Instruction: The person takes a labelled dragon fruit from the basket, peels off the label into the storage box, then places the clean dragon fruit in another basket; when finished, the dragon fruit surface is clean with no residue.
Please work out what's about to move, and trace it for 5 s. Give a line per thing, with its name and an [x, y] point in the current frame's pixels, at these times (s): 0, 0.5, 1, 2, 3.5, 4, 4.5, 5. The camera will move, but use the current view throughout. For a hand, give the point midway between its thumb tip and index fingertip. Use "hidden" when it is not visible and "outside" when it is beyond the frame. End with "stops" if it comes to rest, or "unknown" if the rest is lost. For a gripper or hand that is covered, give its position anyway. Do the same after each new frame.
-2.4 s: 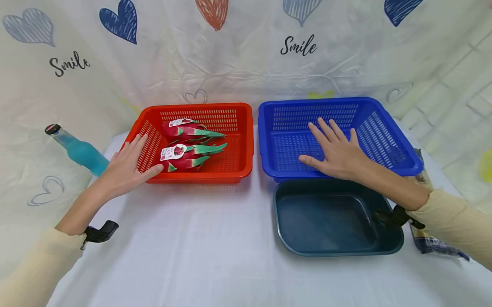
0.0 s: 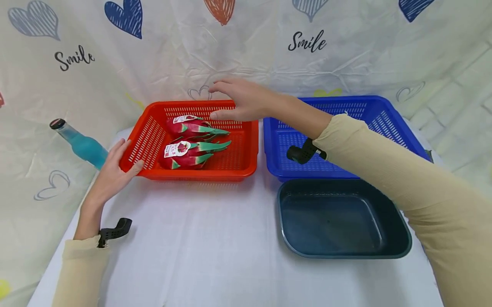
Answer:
right hand: [216, 103] [203, 89] [191, 104] [183, 137] [188, 143] [192, 146] stops

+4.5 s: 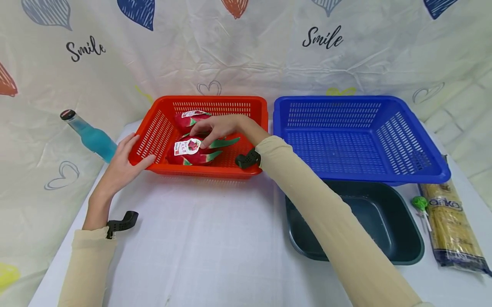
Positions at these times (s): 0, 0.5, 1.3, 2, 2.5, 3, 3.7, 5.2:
white printed fruit label: [187, 147] [188, 146] [187, 146] [187, 146] [186, 146] [183, 147] [180, 145] [190, 137]
right hand: [201, 141] [202, 143] [201, 142] [201, 142] [199, 142] [196, 142] [193, 139] [209, 130]

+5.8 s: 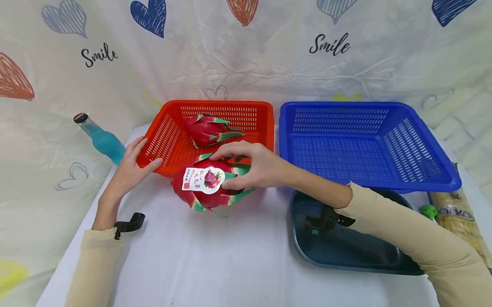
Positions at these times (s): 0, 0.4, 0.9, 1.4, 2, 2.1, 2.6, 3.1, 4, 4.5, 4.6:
red dragon fruit: [209, 183] [200, 207] [205, 213] [201, 219] [203, 217] [204, 217] [205, 216] [208, 215] stops
white printed fruit label: [203, 180] [193, 204] [195, 211] [190, 220] [192, 218] [192, 217] [196, 213] [201, 211] [205, 213] stops
right hand: [222, 172] [213, 195] [213, 205] [206, 211] [207, 211] [208, 211] [212, 209] [217, 208] [221, 210] [223, 207] [223, 207]

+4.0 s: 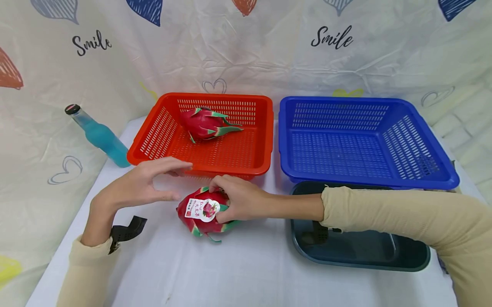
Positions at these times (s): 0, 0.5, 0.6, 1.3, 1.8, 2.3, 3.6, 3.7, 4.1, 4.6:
left hand: [191, 184] [198, 206] [199, 205] [209, 206] stops
right hand: [219, 207] [221, 204] [221, 204] [216, 206] [209, 205] [209, 204] [215, 201] stops

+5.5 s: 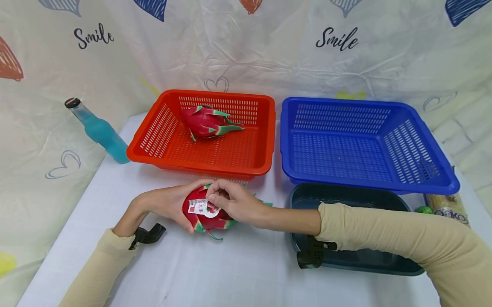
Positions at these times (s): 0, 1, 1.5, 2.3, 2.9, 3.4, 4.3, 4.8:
white printed fruit label: [204, 207] [208, 210] [208, 210] [205, 214] [206, 212] [207, 213] [215, 210] [281, 214]
right hand: [214, 199] [218, 202] [219, 203] [215, 206] [215, 207] [217, 208] [225, 200] [287, 204]

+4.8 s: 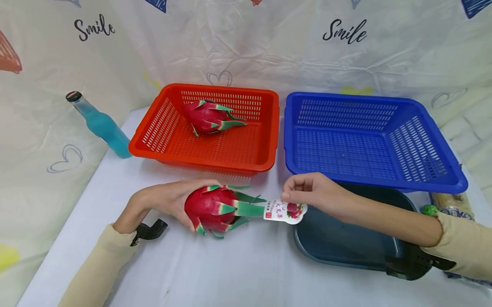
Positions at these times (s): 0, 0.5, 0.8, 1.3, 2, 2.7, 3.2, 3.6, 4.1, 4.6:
white printed fruit label: [284, 211] [316, 213] stops
right hand: [291, 201] [320, 203] [319, 205] [317, 208] [320, 202] [317, 200] [320, 211] [323, 208] [331, 208] [355, 201]

